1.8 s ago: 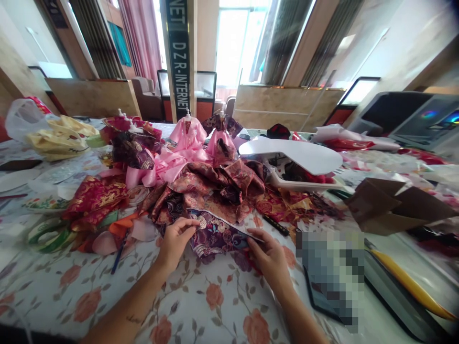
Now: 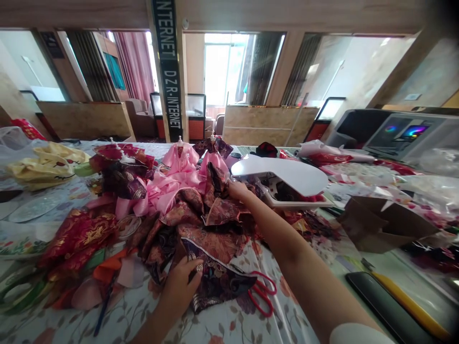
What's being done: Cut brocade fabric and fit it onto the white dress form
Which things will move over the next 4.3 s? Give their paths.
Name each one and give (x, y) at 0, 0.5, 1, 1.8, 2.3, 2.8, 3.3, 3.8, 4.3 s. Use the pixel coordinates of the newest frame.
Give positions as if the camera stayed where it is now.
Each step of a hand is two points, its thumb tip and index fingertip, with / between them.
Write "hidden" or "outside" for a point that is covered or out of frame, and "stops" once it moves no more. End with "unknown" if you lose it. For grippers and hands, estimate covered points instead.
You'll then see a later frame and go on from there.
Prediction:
purple brocade piece with white edge: (217, 281) (220, 279) (226, 280) (226, 280) (226, 283) (226, 281) (224, 281) (221, 279) (219, 298)
small white dress form: hidden hidden hidden (227, 177) (230, 181) (232, 184) (235, 188) (250, 191) (268, 188)
left hand: (200, 269)/(205, 261) (201, 270)/(205, 261) (209, 282)/(212, 258) (209, 280)/(212, 256) (209, 280)/(211, 256) (209, 280)/(211, 256) (209, 280)/(211, 256) (208, 276)/(208, 251) (206, 267)/(208, 255)

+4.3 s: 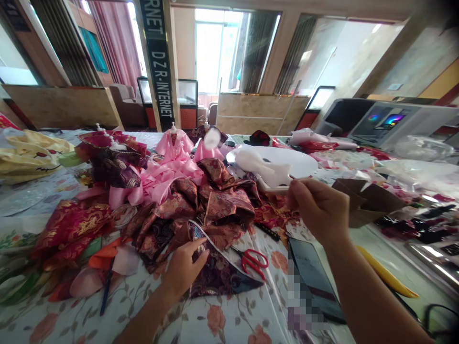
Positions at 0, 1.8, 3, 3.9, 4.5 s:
purple brocade piece with white edge: (219, 271) (212, 312) (212, 312) (212, 312) (202, 336)
small white dress form: (264, 169) (146, 188) (186, 203) (184, 197) (186, 195)
large copper brocade fabric: (201, 208) (204, 194) (215, 192) stops
left hand: (204, 248)/(205, 238) (163, 224)/(168, 228) (192, 229)/(194, 231) (190, 227)/(192, 225) (192, 226)/(194, 224)
right hand: (290, 180)/(287, 200) (199, 231)/(196, 229) (224, 231)/(215, 222) (211, 223)/(207, 215) (206, 271)/(196, 258)

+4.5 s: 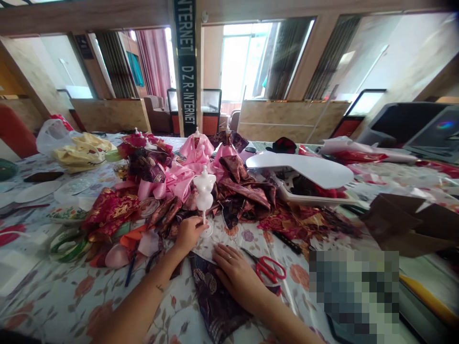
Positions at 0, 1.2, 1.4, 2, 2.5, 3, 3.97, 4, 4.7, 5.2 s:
purple brocade piece with white edge: (215, 301) (233, 324) (245, 337) (258, 338) (258, 342) outside (264, 318) (264, 319) (263, 318) (257, 326)
left hand: (208, 224)/(210, 223) (199, 224)/(195, 227) (228, 266)/(229, 261) (221, 257)/(217, 265) (223, 264)/(222, 271) (237, 282)/(239, 271) (238, 279)/(240, 287) (238, 279)/(240, 286) (228, 263)/(228, 267) (230, 269)/(230, 255)
right hand: (219, 269)/(210, 255) (229, 265)/(230, 260) (238, 291)/(239, 281) (251, 242)/(252, 241) (264, 242)/(260, 242) (250, 254)/(249, 265) (246, 258)/(247, 275) (247, 257)/(246, 274) (244, 263)/(236, 264) (235, 272)/(230, 269)

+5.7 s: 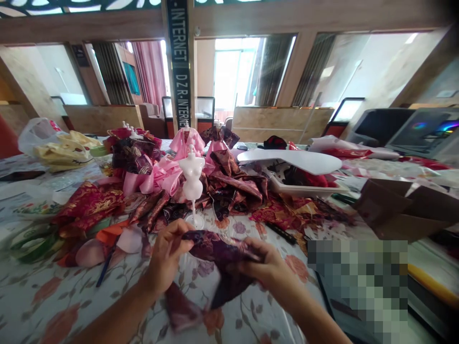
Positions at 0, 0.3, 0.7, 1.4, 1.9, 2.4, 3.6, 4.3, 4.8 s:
purple brocade piece with white edge: (222, 258) (224, 248) (224, 244) (201, 199) (200, 187) (196, 186) (198, 186) (199, 197) (195, 199)
small white dress form: (192, 180) (192, 180) (192, 180) (192, 180) (192, 180) (193, 173) (199, 178) (187, 171) (187, 173)
left hand: (196, 239)/(190, 243) (194, 235)/(193, 226) (194, 223)/(191, 227) (174, 175)/(172, 176) (176, 171)/(172, 174) (183, 167)/(181, 169) unknown
right hand: (232, 267)/(231, 254) (243, 242)/(238, 228) (239, 232)/(233, 230) (217, 185)/(217, 186) (214, 171)/(213, 174) (203, 165)/(201, 165) (203, 171)/(204, 175) (212, 177)/(212, 184) (205, 183)/(205, 176)

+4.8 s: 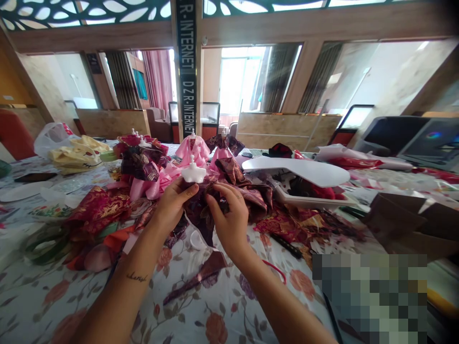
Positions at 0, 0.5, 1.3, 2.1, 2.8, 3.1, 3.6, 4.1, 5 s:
purple brocade piece with white edge: (201, 210) (199, 211) (211, 219) (194, 226) (210, 230) (210, 225) (212, 221) (210, 222) (213, 231)
small white dress form: (194, 184) (198, 190) (212, 197) (202, 240) (203, 195) (200, 194) (207, 193) (203, 193) (204, 201)
left hand: (200, 186)/(198, 176) (200, 192)/(203, 181) (213, 207)/(207, 188) (200, 247)/(204, 235) (205, 203)/(206, 182) (202, 200)/(203, 180) (203, 201)/(203, 179) (201, 204)/(196, 190) (203, 206)/(205, 187)
right hand: (212, 195)/(211, 188) (200, 203)/(205, 186) (209, 208)/(205, 193) (219, 226)/(216, 228) (215, 203)/(216, 189) (215, 202)/(216, 197) (220, 196)/(221, 191) (217, 197)/(217, 192) (217, 211)/(216, 201)

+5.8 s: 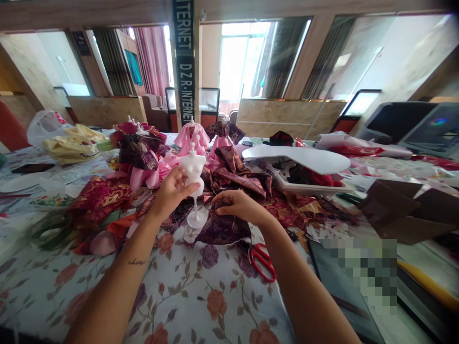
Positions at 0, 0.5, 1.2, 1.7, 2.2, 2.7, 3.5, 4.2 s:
purple brocade piece with white edge: (222, 229) (226, 238) (214, 262) (219, 245) (210, 247) (211, 244) stops
red-handled scissors: (260, 259) (260, 259) (260, 259) (260, 259) (259, 260) (281, 285) (243, 290) (241, 310)
right hand: (216, 212)/(211, 204) (216, 218)/(210, 207) (214, 226)/(208, 215) (248, 222)/(241, 220) (262, 253)/(263, 252) (284, 282)/(290, 287) (238, 272)/(231, 299) (229, 290)/(225, 327)

